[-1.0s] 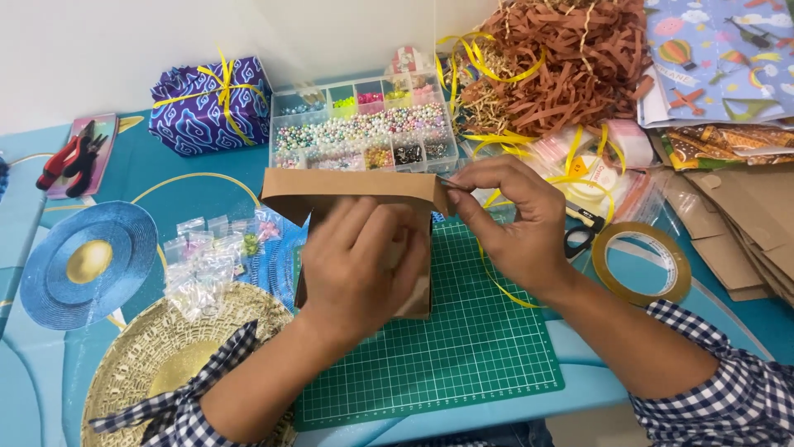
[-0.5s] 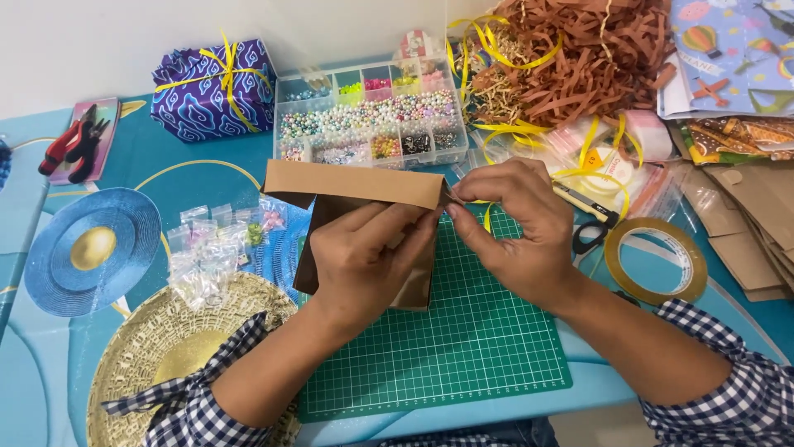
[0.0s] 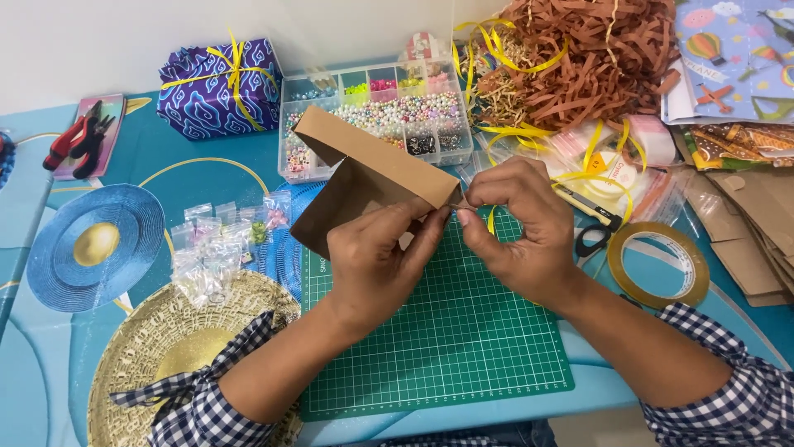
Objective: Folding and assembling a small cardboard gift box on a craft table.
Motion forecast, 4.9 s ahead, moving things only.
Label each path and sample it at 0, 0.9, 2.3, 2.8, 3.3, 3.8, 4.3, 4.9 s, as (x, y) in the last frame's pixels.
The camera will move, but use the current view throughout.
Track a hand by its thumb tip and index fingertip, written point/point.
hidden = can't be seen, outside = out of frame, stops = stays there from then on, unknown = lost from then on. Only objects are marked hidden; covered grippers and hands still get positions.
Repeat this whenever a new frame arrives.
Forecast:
brown cardboard gift box: (370, 192) (382, 182) (388, 187) (393, 194) (388, 221) (400, 220) (395, 218) (396, 238)
left hand: (441, 216)/(437, 209) (453, 227)/(450, 219) (439, 210)/(445, 198) (405, 220)/(430, 201) (334, 209)/(347, 149) (345, 215)/(311, 157) (309, 195)/(321, 159) (326, 198)/(339, 230)
right hand: (462, 210)/(472, 207) (463, 212)/(483, 219) (455, 217)/(482, 174) (447, 219)/(451, 170) (452, 232)/(442, 190) (468, 180)/(450, 162) (454, 191)/(433, 180) (459, 195)/(454, 207)

